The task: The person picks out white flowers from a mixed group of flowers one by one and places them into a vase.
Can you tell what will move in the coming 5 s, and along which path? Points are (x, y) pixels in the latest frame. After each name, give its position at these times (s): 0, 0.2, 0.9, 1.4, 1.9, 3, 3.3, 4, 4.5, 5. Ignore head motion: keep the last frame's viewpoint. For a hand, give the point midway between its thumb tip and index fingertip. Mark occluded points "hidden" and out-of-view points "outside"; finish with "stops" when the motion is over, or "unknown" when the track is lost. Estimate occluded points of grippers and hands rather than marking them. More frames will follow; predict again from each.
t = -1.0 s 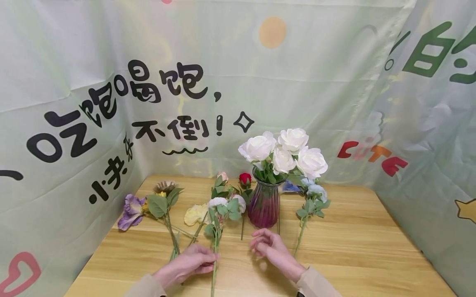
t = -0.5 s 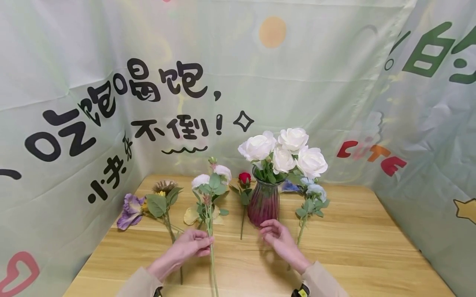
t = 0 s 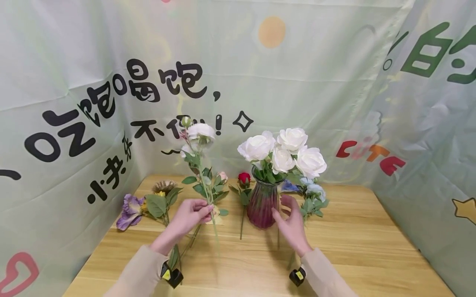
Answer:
white flower stem with two blooms and a bud: (202, 167) (198, 147) (198, 109) (209, 110) (230, 124) (239, 140) (242, 139) (254, 132) (253, 139) (238, 141)
left hand: (217, 210) (221, 195) (239, 151) (247, 144) (256, 158) (261, 169) (261, 169) (261, 171) (261, 171) (252, 156)

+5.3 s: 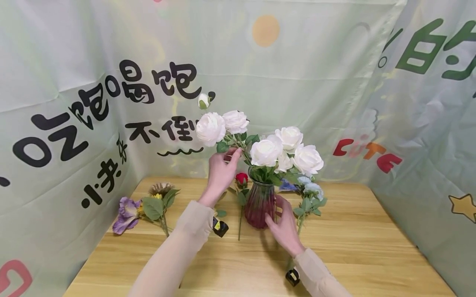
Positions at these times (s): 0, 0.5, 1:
white flower stem with two blooms and a bud: (231, 139) (236, 142) (242, 157)
left hand: (246, 150) (250, 155) (256, 169)

